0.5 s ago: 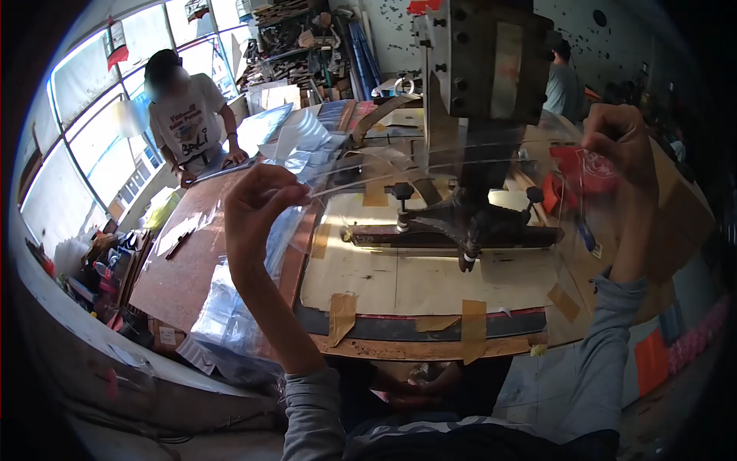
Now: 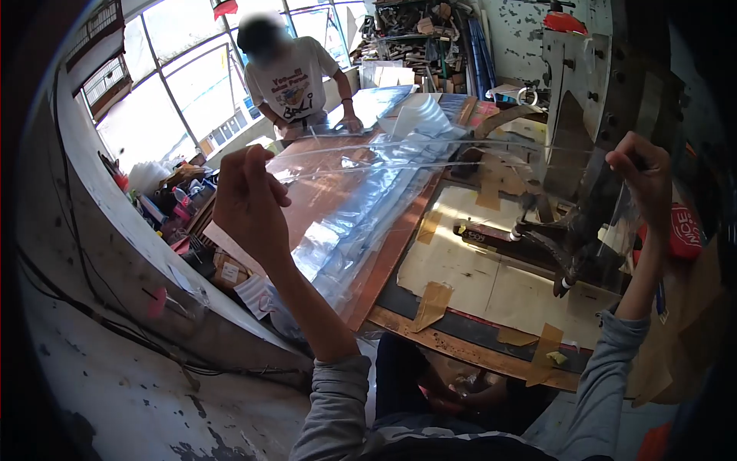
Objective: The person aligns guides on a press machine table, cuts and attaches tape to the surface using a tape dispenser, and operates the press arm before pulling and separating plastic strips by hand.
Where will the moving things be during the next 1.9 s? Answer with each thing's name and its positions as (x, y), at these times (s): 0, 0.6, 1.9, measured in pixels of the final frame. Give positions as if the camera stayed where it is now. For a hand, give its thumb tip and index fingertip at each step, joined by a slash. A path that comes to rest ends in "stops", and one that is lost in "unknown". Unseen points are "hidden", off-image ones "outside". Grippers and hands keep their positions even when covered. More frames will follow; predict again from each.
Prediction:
clear plastic strip: (443, 154) (452, 154) (576, 187)
left hand: (256, 146)/(267, 153) (281, 151)/(290, 152) (465, 152)/(447, 117)
right hand: (604, 152)/(618, 169) (602, 143)/(619, 162) (682, 221)/(675, 232)

